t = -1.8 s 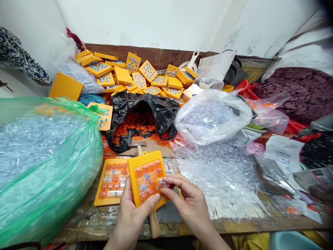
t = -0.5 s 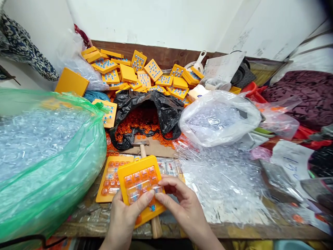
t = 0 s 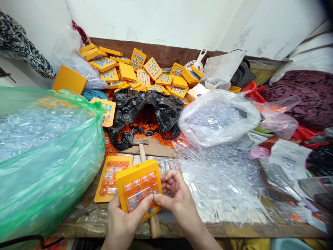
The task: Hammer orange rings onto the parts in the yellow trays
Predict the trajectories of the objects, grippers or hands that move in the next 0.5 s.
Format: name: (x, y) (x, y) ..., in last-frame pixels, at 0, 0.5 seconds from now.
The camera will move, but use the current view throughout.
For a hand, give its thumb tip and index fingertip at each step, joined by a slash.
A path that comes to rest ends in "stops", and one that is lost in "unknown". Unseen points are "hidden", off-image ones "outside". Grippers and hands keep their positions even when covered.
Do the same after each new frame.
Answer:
left hand: (149, 195)/(142, 188) (135, 186)/(130, 173)
right hand: (152, 197)/(164, 184) (166, 161)/(162, 162)

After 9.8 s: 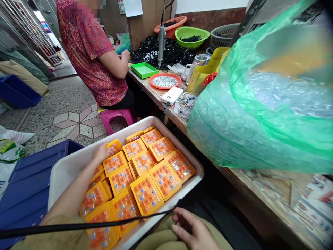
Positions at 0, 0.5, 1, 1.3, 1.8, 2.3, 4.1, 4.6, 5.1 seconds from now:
yellow tray with orange rings: (113, 147) (112, 152) (112, 152) (112, 152) (105, 149) (101, 148) (112, 152) stops
yellow tray with orange rings: hidden hidden hidden (115, 171) (151, 181) (157, 186) (149, 181) (110, 169) (88, 162)
left hand: (115, 147)/(113, 144) (121, 166)/(122, 163) (146, 188)/(142, 183) (111, 169)/(113, 163) (127, 144)/(127, 143) (95, 150)/(95, 147) (140, 172)/(147, 168) unknown
right hand: (171, 224)/(168, 212) (168, 221)/(169, 221) (164, 232)/(157, 207) (166, 208)/(161, 209) (149, 188)/(151, 177) (153, 191)/(156, 184) (145, 188)/(150, 176) (164, 184)/(165, 177) (164, 186)/(166, 179)

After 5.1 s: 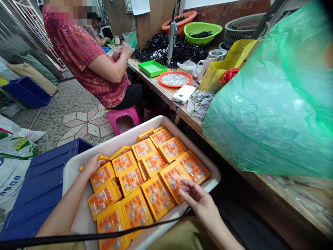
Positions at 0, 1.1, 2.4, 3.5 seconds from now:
right hand: (181, 190)/(181, 183) outside/(274, 238) (216, 215)/(212, 205) (196, 176)/(200, 162)

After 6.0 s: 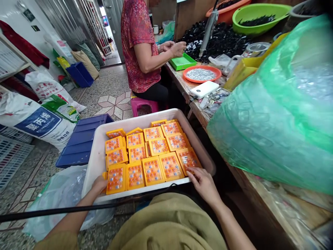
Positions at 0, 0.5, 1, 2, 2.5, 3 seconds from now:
yellow tray with orange rings: (105, 177) (108, 169) (98, 180) (104, 183) stops
left hand: (112, 179)/(109, 180) (127, 171)/(116, 161) (94, 175)/(87, 182) unknown

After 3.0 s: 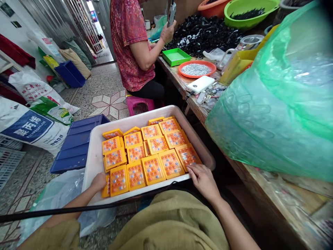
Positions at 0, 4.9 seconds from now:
left hand: (111, 181)/(109, 177) outside
right hand: (187, 170)/(186, 166) outside

